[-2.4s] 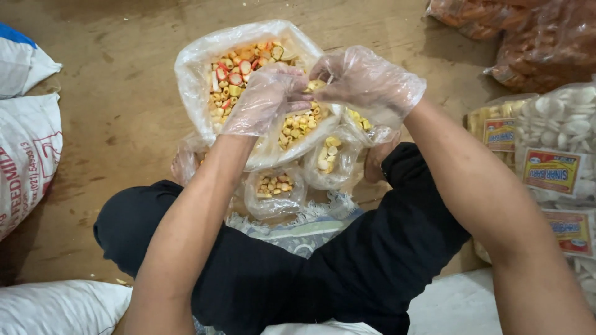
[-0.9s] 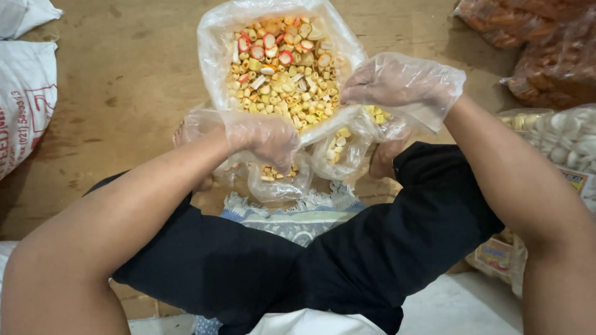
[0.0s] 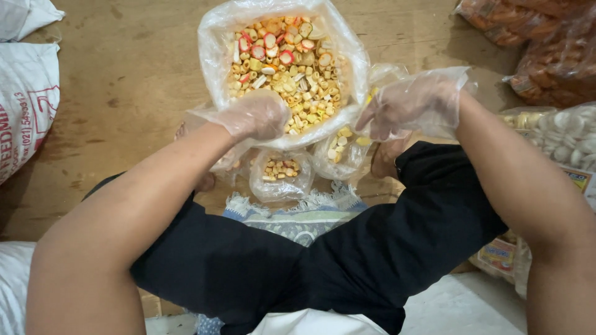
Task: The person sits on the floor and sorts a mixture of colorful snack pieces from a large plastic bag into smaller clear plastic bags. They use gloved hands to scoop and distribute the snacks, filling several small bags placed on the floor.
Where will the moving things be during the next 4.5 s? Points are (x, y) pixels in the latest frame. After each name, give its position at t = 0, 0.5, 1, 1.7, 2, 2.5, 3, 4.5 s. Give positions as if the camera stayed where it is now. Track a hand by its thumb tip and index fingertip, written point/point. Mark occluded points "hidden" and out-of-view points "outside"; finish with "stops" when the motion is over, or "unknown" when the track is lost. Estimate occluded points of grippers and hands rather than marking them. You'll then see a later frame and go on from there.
left hand: (276, 135)/(271, 130) (298, 128)/(290, 128) (297, 128)/(291, 137) (298, 150)/(290, 147) (288, 176)/(284, 170) (283, 164)/(275, 169) (267, 114)/(264, 117) (279, 112)/(274, 119)
right hand: (377, 125)/(354, 130) (347, 118)/(328, 110) (325, 119)/(314, 117) (319, 112)/(322, 117) (318, 106)/(319, 113) (311, 102)/(315, 109) (301, 130)/(303, 136) (322, 98)/(320, 112)

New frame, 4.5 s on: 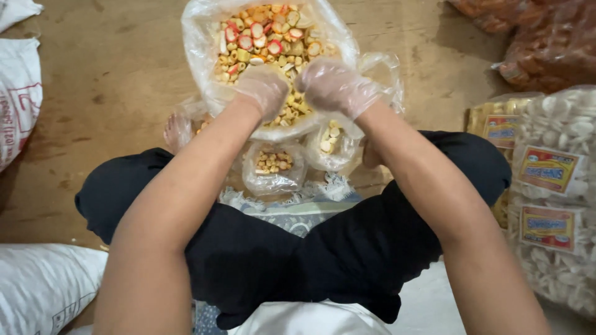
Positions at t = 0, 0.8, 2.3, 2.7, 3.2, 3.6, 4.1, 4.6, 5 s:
left hand: (269, 105)/(264, 111) (270, 162)/(265, 163) (261, 107)/(259, 113) (267, 105)/(262, 109) (276, 171)/(266, 158) (256, 168)/(245, 158) (251, 153)/(245, 155) (265, 130)/(259, 130) (287, 102)/(280, 106)
right hand: (311, 89)/(310, 103) (294, 88)/(294, 96) (335, 133)/(341, 139) (323, 122)/(323, 121) (308, 104)/(300, 102) (288, 112)/(280, 111) (277, 108)/(280, 116) (288, 108)/(288, 117) (281, 101)/(280, 95)

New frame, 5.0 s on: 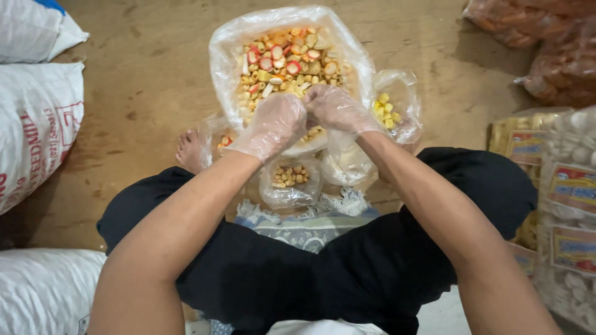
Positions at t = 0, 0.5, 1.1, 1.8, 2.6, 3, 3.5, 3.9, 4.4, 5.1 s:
left hand: (307, 118)/(299, 123) (327, 125)/(314, 127) (298, 175)/(294, 164) (295, 189)/(286, 176) (315, 129)/(299, 131) (319, 126)/(304, 130) (304, 155)/(296, 151) (291, 165)/(278, 154) (277, 157)/(268, 154) (282, 125)/(278, 126)
right hand: (301, 118)/(300, 112) (321, 115)/(327, 115) (318, 142)/(319, 138) (298, 160)/(295, 162) (307, 126)/(309, 138) (319, 133)/(314, 137) (315, 107)/(313, 100) (319, 118)/(312, 113) (316, 120)/(312, 122) (305, 122)/(304, 130)

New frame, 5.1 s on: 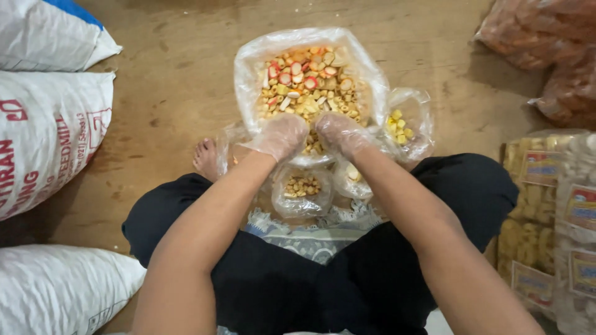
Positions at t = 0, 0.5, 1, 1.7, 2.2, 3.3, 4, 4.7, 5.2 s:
left hand: (298, 136)/(294, 137) (305, 139)/(303, 140) (310, 132)/(305, 139) (304, 131)/(303, 138) (299, 137)/(299, 143) (321, 136)/(320, 149) (318, 137)/(315, 148) (290, 131)/(290, 141) (299, 160)/(292, 139)
right hand: (321, 134)/(320, 141) (319, 138)/(319, 140) (318, 135)/(321, 138) (317, 132)/(322, 129) (320, 125)/(323, 130) (332, 157)/(340, 152) (322, 169)/(327, 168) (316, 197)/(318, 188) (296, 150)/(302, 155)

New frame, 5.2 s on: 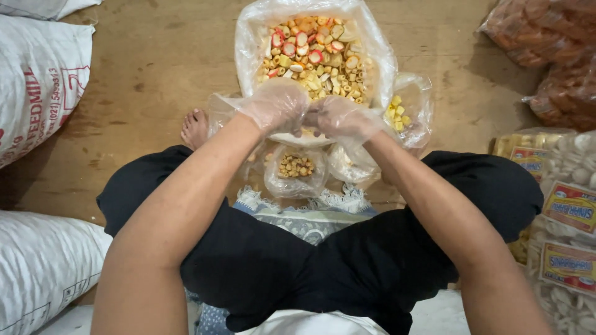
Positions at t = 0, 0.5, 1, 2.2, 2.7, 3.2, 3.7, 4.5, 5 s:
handful of tan snack pieces: (294, 108) (309, 100) (326, 99) (318, 104) (290, 100) (294, 92) hidden hidden hidden
left hand: (296, 138)/(290, 115) (309, 110)/(305, 105) (326, 107)/(319, 104) (317, 117)/(313, 108) (286, 99)/(286, 109) (290, 93)/(291, 102) (292, 102)/(290, 108) (301, 95)/(298, 103) (312, 99)/(307, 98)
right hand: (297, 126)/(302, 132) (313, 110)/(314, 122) (337, 108)/(335, 105) (334, 117)/(329, 131) (304, 153)/(312, 159) (304, 170)/(305, 167) (302, 175)/(309, 169) (321, 126)/(321, 124) (318, 127)/(320, 134)

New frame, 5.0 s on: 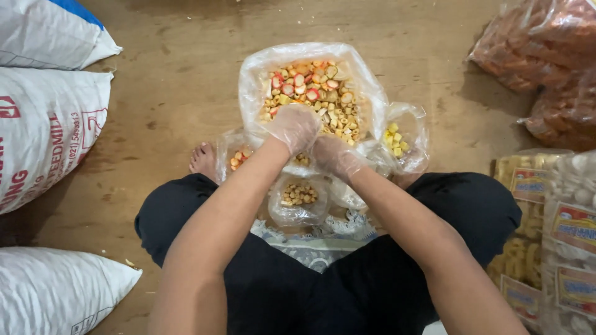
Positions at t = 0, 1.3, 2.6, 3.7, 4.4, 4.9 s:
left hand: (311, 131)/(306, 129) (292, 137)/(287, 140) (297, 127)/(291, 126) (321, 122)/(320, 118) (315, 115)/(305, 122) (301, 120)/(299, 120)
right hand: (317, 157)/(320, 163) (323, 142)/(323, 147) (312, 155)/(316, 163) (321, 171)/(326, 168) (310, 192)/(318, 192) (311, 166)/(308, 162)

